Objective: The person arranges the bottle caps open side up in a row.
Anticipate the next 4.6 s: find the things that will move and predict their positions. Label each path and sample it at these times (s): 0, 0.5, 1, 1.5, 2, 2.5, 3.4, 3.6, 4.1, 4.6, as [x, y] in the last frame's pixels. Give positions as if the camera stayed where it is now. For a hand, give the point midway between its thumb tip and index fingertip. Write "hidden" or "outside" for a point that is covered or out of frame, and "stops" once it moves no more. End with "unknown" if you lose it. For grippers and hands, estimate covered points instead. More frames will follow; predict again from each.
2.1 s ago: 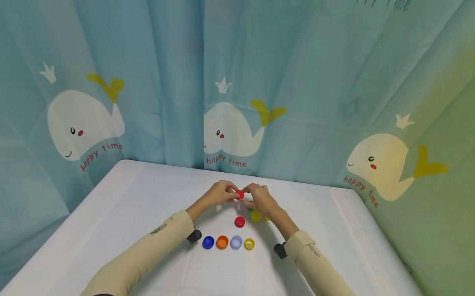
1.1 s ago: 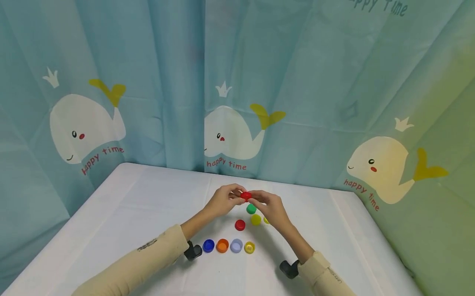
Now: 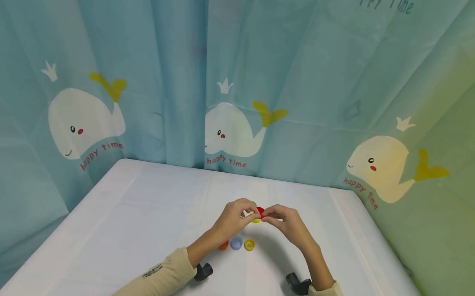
red bottle cap: [260, 212] [261, 225] [264, 234] [262, 242] stops
left hand: [260, 218] [259, 231] [259, 241] [257, 250] [257, 247] [249, 230] [245, 204] [245, 203] [249, 204] [249, 206]
right hand: [262, 220] [264, 232] [267, 242] [265, 251] [264, 250] [262, 237] [254, 205] stops

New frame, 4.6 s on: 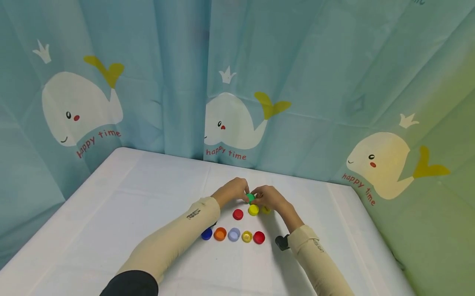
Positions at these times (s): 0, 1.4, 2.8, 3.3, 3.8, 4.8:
green bottle cap: [251, 197] [252, 183] [270, 215] [274, 224] [274, 234] [272, 237]
left hand: [248, 199] [251, 181] [268, 217] [270, 227] [269, 236] [268, 245]
right hand: [251, 200] [255, 185] [272, 220] [278, 231] [279, 240] [276, 243]

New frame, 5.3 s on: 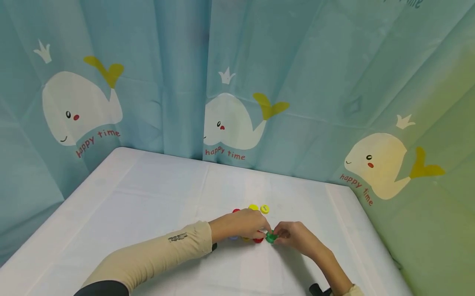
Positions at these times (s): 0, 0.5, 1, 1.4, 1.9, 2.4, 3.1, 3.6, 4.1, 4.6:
yellow bottle cap: [253, 207] [253, 207] [253, 210] [253, 208] [253, 207] [249, 204] [248, 200] [249, 196] [252, 201] [260, 205]
left hand: [267, 236] [252, 208] [250, 209] [251, 211] [251, 210] [248, 202] [247, 200] [249, 197] [250, 204] [259, 208]
right hand: [275, 240] [269, 216] [256, 210] [254, 212] [254, 211] [250, 207] [247, 202] [250, 199] [252, 207] [262, 212]

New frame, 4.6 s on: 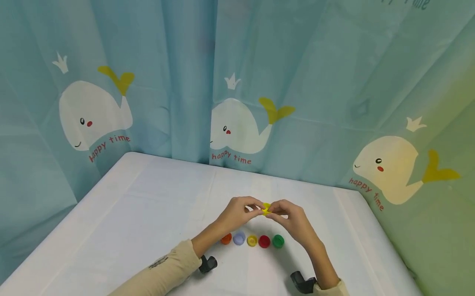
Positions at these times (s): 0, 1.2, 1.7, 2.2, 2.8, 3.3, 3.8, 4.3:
yellow bottle cap: [266, 209] [287, 232] [290, 238] stops
left hand: [264, 211] [282, 235] [285, 240] [285, 245] [283, 238] [248, 214] [236, 214] [238, 218]
right hand: [268, 216] [290, 239] [294, 245] [292, 248] [291, 246] [289, 235] [259, 215] [247, 220]

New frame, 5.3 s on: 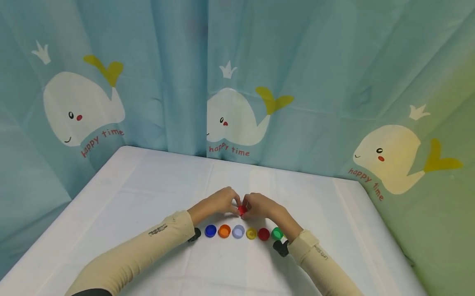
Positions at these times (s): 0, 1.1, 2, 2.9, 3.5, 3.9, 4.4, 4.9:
red bottle cap: [242, 210] [242, 204] [252, 203] [277, 213] [292, 219] [297, 223] [299, 230] [298, 232]
left hand: [239, 212] [241, 207] [247, 203] [274, 218] [284, 222] [290, 228] [292, 234] [293, 236]
right hand: [242, 213] [242, 207] [251, 208] [278, 220] [293, 228] [299, 231] [303, 237] [300, 241]

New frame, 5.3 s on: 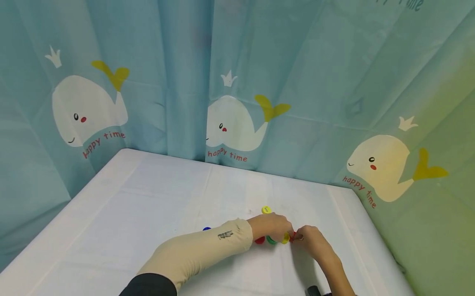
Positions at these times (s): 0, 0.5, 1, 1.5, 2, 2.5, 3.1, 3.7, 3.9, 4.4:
small pale yellow bottle cap: [266, 210] [266, 210] [266, 210] [268, 209] [266, 208] [264, 202] [260, 199] [260, 205] stops
left hand: [287, 241] [287, 225] [263, 204] [265, 213] [263, 211] [264, 202] [260, 200] [257, 205] stops
right hand: [294, 244] [293, 231] [274, 213] [268, 212] [266, 213] [264, 205] [261, 202] [259, 208] [260, 210] [262, 212]

